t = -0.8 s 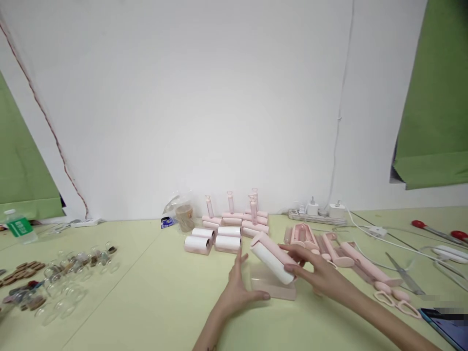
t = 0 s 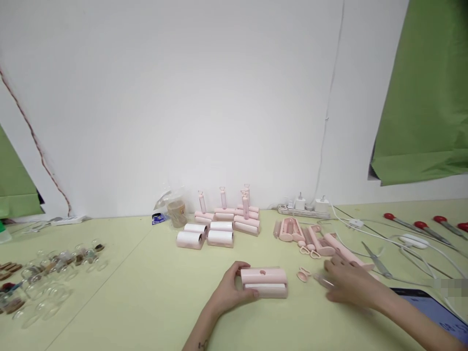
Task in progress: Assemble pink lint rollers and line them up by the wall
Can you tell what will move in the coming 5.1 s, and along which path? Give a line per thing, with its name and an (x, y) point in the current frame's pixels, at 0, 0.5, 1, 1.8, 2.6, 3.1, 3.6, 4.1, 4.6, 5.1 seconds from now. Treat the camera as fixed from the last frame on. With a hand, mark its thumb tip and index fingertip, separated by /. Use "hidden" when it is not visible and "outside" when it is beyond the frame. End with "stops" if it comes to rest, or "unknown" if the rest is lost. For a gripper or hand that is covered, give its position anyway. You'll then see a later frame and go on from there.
translucent pink handle tube: (323, 281) (270, 267) (262, 263) (265, 262) (263, 254) (264, 258) (264, 258) (265, 259) hidden hidden
pink heart-shaped handle cap: (303, 275) (303, 275) (303, 275) hidden (285, 233) (262, 238) stops
left hand: (257, 295)/(250, 269) (259, 297)/(251, 272) (258, 296)/(250, 265) (260, 296)/(250, 273) (280, 248)/(270, 232) (274, 257)/(270, 241) (280, 260)/(270, 259) (255, 238)/(267, 261) (259, 241)/(266, 266) (251, 239)/(269, 259)
right hand: (327, 289)/(329, 283) (279, 263)/(277, 270) (264, 267)/(266, 276) (257, 261)/(260, 264) (284, 235)/(274, 232) (261, 245)/(267, 246) (258, 244)/(253, 244) (255, 244)/(246, 252) (254, 240)/(246, 256) (250, 240)/(242, 253)

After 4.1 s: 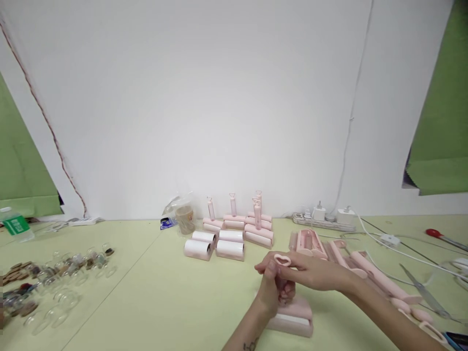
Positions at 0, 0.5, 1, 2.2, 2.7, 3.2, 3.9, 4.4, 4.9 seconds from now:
pink lint roller head with white roll: (291, 313) (291, 313) (292, 312) (293, 314) (293, 314) (293, 315) (297, 326) outside (311, 349)
clear roller cover: (290, 328) (289, 327) (290, 325) (293, 328) (293, 328) (292, 328) (294, 340) outside hidden
pink heart-shaped handle cap: (282, 260) (278, 260) (278, 259) (280, 261) (283, 261) (285, 264) (286, 263) (291, 277) (296, 287)
right hand: (272, 266)/(261, 274) (270, 262)/(260, 278) (265, 260)/(256, 274) (260, 261)/(257, 281) (266, 265)/(264, 289) (268, 264)/(269, 289) (273, 270)/(259, 271) (268, 279)/(273, 287) (272, 295)/(255, 283)

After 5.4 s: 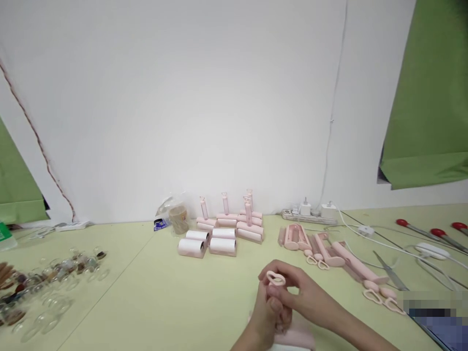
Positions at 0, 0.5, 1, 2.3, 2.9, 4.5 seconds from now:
pink lint roller head with white roll: (294, 338) (296, 332) (267, 287) (253, 238) stops
clear roller cover: hidden hidden (265, 301) hidden (252, 247) (252, 247)
translucent pink handle tube: hidden hidden (266, 264) (251, 221) stops
pink heart-shaped handle cap: (276, 279) (277, 281) (265, 240) hidden (250, 205) (250, 205)
white adhesive roll: (191, 246) (191, 246) (191, 246) (294, 301) (298, 304) (262, 290)
clear roller cover: (191, 253) (191, 253) (191, 253) (267, 277) (251, 286) hidden
left hand: (273, 294)/(286, 288) (276, 286)/(284, 289) (228, 247)/(217, 242) (275, 304)/(272, 244) (252, 288)/(244, 263) (247, 271)/(246, 271)
right hand: (265, 283)/(264, 285) (280, 288)/(269, 296) (275, 297)/(268, 285) (287, 275)/(271, 283) (283, 275)/(269, 285) (282, 273)/(274, 281)

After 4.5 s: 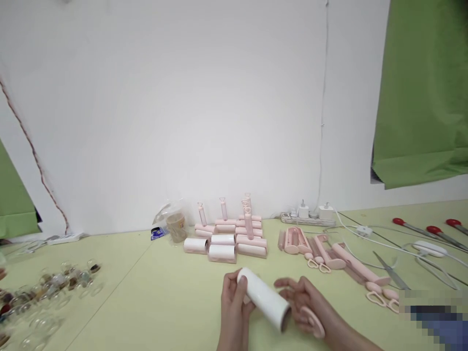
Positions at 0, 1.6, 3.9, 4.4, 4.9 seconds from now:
white adhesive roll: (263, 298) (247, 288) hidden (252, 311) (262, 281)
clear roller cover: hidden (232, 291) (232, 291) (232, 291) (242, 293)
pink roller frame: (292, 241) hidden hidden (266, 303) (267, 266)
left hand: (246, 278)/(245, 278) (237, 262)/(244, 264) unknown

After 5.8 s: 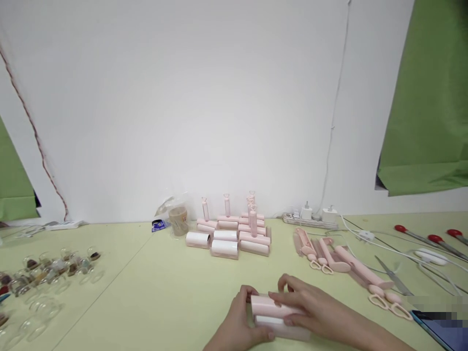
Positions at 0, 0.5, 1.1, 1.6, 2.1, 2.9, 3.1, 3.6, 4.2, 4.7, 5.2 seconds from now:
pink roller frame: (278, 307) (281, 308) (280, 309) (280, 310) (278, 309) (289, 313) stops
translucent pink handle tube: (269, 236) (273, 237) (284, 284) (280, 285) (278, 286) (280, 281) stops
pink heart-shaped handle cap: (314, 264) (314, 264) (314, 264) (314, 264) (314, 264) (315, 270) (308, 287) (309, 269) (279, 261) (275, 258) (281, 262)
left hand: (273, 340)/(259, 300) (271, 344)/(259, 300) (272, 339)/(259, 298) (272, 339)/(259, 299) (272, 337)/(259, 300) (308, 282)/(298, 273) (303, 278)/(290, 291) (304, 284)/(290, 294) (299, 289)/(295, 278) (305, 297)/(293, 270) (303, 296)/(289, 266)
right hand: (286, 311)/(274, 302) (268, 234)/(269, 232) (284, 293)/(282, 281) (284, 293)/(276, 281) (285, 300)/(278, 290) (316, 276)/(317, 284) (314, 289)/(305, 288) (303, 272)/(300, 268) (278, 271)/(276, 275) (269, 265)/(272, 272) (271, 265)/(271, 274)

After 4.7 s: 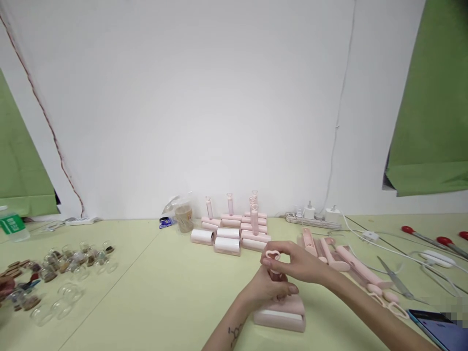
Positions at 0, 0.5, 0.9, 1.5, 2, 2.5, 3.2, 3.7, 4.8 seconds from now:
white adhesive roll: (281, 315) (282, 312) (286, 314) (289, 317) (288, 314) (290, 321) (265, 304) (280, 229) (284, 230)
clear roller cover: (280, 324) (281, 321) (286, 323) (289, 325) (288, 322) (289, 330) (266, 313) (280, 234) (284, 235)
pink roller frame: (283, 304) (283, 303) (287, 303) (290, 305) (289, 301) (292, 310) (266, 292) (279, 223) (286, 225)
translucent pink handle tube: (275, 276) (277, 276) hidden hidden hidden (283, 287) (266, 274) (279, 211) (285, 211)
pink heart-shaped handle cap: (272, 255) (278, 257) (279, 258) (281, 258) (278, 255) (281, 265) (268, 253) (278, 199) (286, 199)
white adhesive roll: (227, 245) (227, 245) (227, 245) (227, 245) (227, 245) (227, 245) (227, 245) (228, 244) (284, 289)
clear roller cover: (227, 252) (227, 252) (227, 252) (227, 252) (227, 252) (227, 252) (227, 252) (227, 251) (258, 281)
left hand: (299, 291)/(291, 267) (296, 290)/(286, 263) (272, 255)/(282, 276) (270, 261)/(279, 274) (269, 260)/(276, 282) (269, 270)/(279, 287) (231, 258)/(234, 260) (237, 248)/(212, 240) (265, 296)/(260, 254)
right hand: (266, 261)/(269, 268) (268, 261)/(268, 270) (265, 263)/(264, 270) (261, 262)/(245, 250) (258, 264)/(254, 270) (271, 272)/(270, 275) (274, 305)/(269, 292) (277, 215)/(276, 211) (278, 270)/(262, 270)

